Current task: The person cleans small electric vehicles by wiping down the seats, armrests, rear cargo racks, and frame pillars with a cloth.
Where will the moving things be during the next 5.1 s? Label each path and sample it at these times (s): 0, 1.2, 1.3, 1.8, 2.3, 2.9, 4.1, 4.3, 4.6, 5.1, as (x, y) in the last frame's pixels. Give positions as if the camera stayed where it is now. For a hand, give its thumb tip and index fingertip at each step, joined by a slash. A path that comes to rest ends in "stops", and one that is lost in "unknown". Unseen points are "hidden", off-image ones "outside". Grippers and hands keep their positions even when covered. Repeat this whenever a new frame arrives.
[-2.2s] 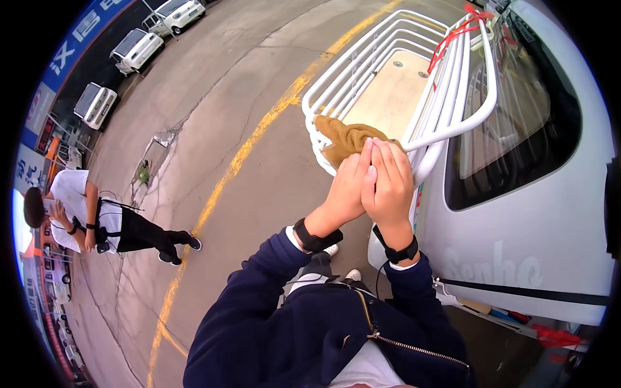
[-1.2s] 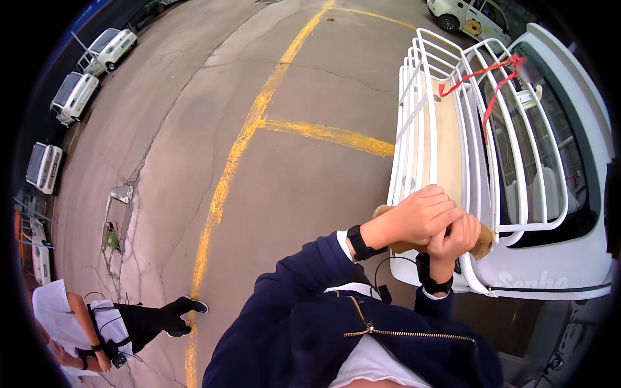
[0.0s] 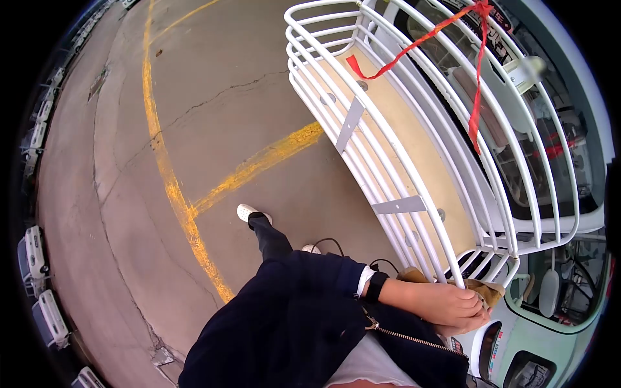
mustard-brown cleaning cloth: (480, 290) (375, 103) (371, 96) (337, 46) (293, 3) (278, 19) (296, 24) (307, 23) (311, 31) (296, 40)
left hand: (469, 320)/(478, 311) (335, 105)/(369, 97) (323, 95)/(360, 92) (294, 39)/(310, 43) (277, 5)/(286, 5) (263, 8)/(278, 30) (297, 30)/(315, 24) (299, 23)/(311, 22) (305, 30)/(311, 27) (297, 58)/(305, 42)
right hand: (459, 266)/(476, 261) (387, 118)/(420, 108) (375, 116)/(398, 94) (324, 49)/(324, 55) outside (261, 27)/(271, 19) (282, 27)/(293, 17) (294, 22)/(303, 23) (298, 27)/(293, 31) (297, 38)/(288, 33)

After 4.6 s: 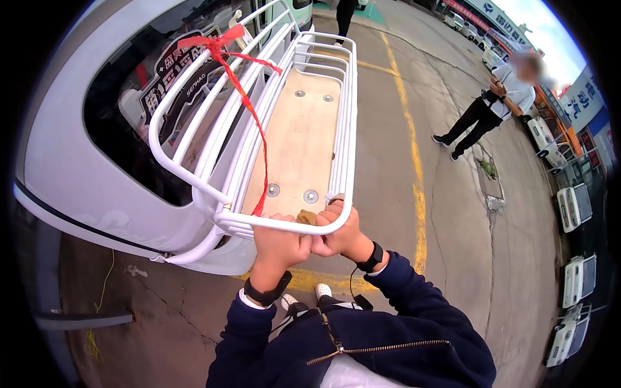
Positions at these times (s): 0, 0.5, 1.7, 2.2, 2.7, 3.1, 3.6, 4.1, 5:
mustard-brown cleaning cloth: (307, 217) (308, 244) (138, 253) (147, 258) (137, 269) (118, 272) (65, 232) (110, 236) (94, 223)
left hand: (305, 231)/(294, 233) (309, 243)/(303, 235) (169, 246)/(154, 237) (170, 262)/(163, 253) (131, 276)/(130, 264) (111, 256)/(109, 249) (53, 219)/(58, 190) (101, 242)/(111, 206) (82, 229)/(83, 220)
right hand: (313, 233)/(325, 227) (309, 242)/(333, 225) (133, 238)/(122, 239) (148, 238)/(140, 242) (154, 273)/(149, 262) (130, 284)/(133, 284) (64, 244)/(64, 235) (111, 249)/(119, 238) (101, 234)/(101, 225)

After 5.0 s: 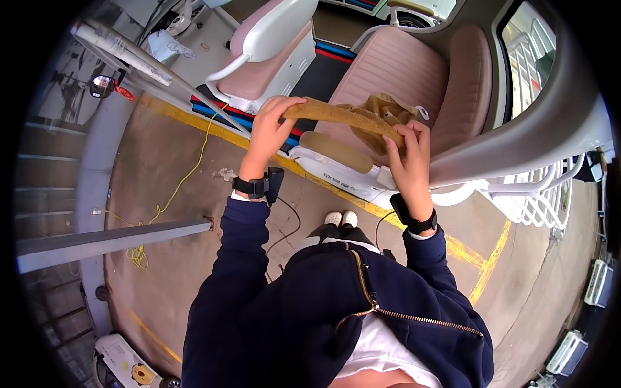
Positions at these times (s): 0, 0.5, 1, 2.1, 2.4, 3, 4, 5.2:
mustard-brown cleaning cloth: (359, 118) (320, 143) (304, 131) (377, 70) (373, 101) (395, 98) (346, 125) (430, 309)
left hand: (291, 116)/(301, 103) (367, 147)/(364, 144) (333, 143)/(336, 133) (362, 68)/(369, 64) (345, 114)/(355, 107) (386, 97)/(388, 84) (328, 132)/(331, 131) (376, 329)/(411, 291)
right hand: (385, 142)/(393, 131) (354, 168)/(364, 141) (330, 157)/(330, 137) (396, 84)/(398, 69) (360, 135)/(382, 124) (395, 100)/(409, 95) (352, 111)/(361, 120) (449, 326)/(442, 316)

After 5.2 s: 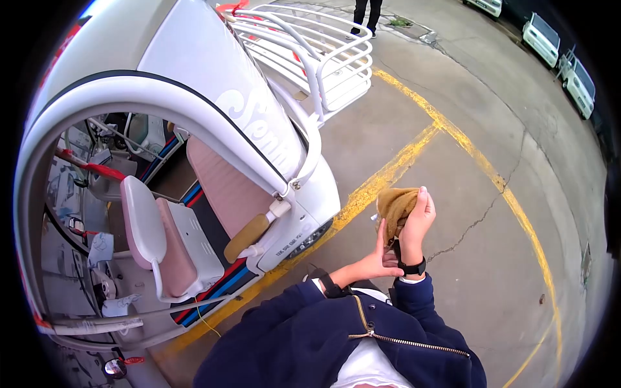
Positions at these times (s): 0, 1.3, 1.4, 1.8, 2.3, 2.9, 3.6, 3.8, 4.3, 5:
mustard-brown cleaning cloth: (395, 209) (348, 80) (348, 68) (340, 45) (373, 48) (355, 46) (349, 46) (352, 48) (343, 41) (299, 20)
left hand: (401, 272)/(382, 222) (341, 96)/(337, 85) (342, 85)/(338, 73) (341, 53)/(332, 49) (379, 56)/(381, 44) (372, 52)/(358, 44) (365, 48)/(356, 52) (367, 52)/(358, 57) (359, 43)/(351, 45) (312, 19)/(302, 20)
right hand: (424, 189)/(410, 197) (358, 66)/(358, 66) (365, 55)/(364, 52) (345, 45)/(343, 38) (381, 48)/(373, 45) (368, 49)/(356, 44) (363, 41)/(350, 39) (356, 42)/(352, 41) (343, 37)/(346, 36) (308, 18)/(296, 18)

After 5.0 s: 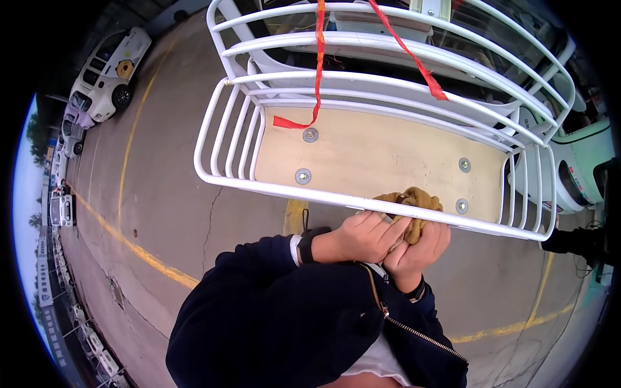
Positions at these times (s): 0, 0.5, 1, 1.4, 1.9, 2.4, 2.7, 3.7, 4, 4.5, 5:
mustard-brown cleaning cloth: (412, 208) (344, 224) (202, 192) (168, 173) (185, 121) (196, 67) (209, 62) (213, 4) (223, 12) (230, 21) (246, 51)
left hand: (396, 236)/(405, 209) (309, 237)/(322, 227) (183, 190)/(185, 179) (161, 170)/(164, 161) (167, 117)/(170, 111) (193, 66)/(198, 61) (201, 49)/(204, 47) outside (236, 3)/(251, 0) (233, 12)/(247, 7) (251, 41)/(266, 38)
right hand: (407, 233)/(425, 206) (340, 238)/(342, 245) (197, 256)/(186, 232) (163, 222)/(159, 209) (164, 163)/(163, 153) (207, 89)/(216, 82) (219, 73)/(224, 76) outside (232, 5)/(219, 0) (245, 25)/(226, 21) (259, 52)/(245, 46)

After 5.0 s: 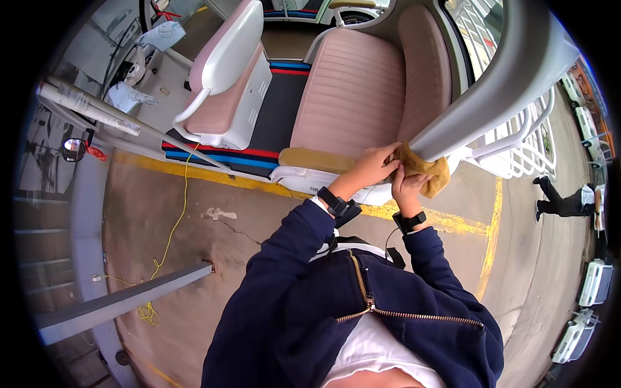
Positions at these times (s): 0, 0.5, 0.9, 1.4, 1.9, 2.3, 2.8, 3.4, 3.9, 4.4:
mustard-brown cleaning cloth: (423, 167) (412, 172) (366, 170) (348, 73) (331, 112) (319, 158) (330, 163) (330, 163) (366, 218) (428, 284)
left hand: (399, 164)/(400, 141) (387, 170)/(392, 156) (350, 150)/(356, 148) (348, 62)/(352, 39) (293, 81)/(297, 80) (275, 182)/(272, 171) (322, 172)/(328, 152) (304, 167)/(319, 152) (336, 213)/(352, 212) (424, 239)/(436, 244)
right hand: (398, 166)/(425, 163) (398, 173)/(422, 172) (370, 191)/(374, 178) (322, 109)/(358, 89) (385, 103)/(377, 86) (360, 208)/(357, 184) (342, 167)/(342, 153) (331, 191)/(331, 172) (394, 254)/(398, 238) (428, 314)/(435, 311)

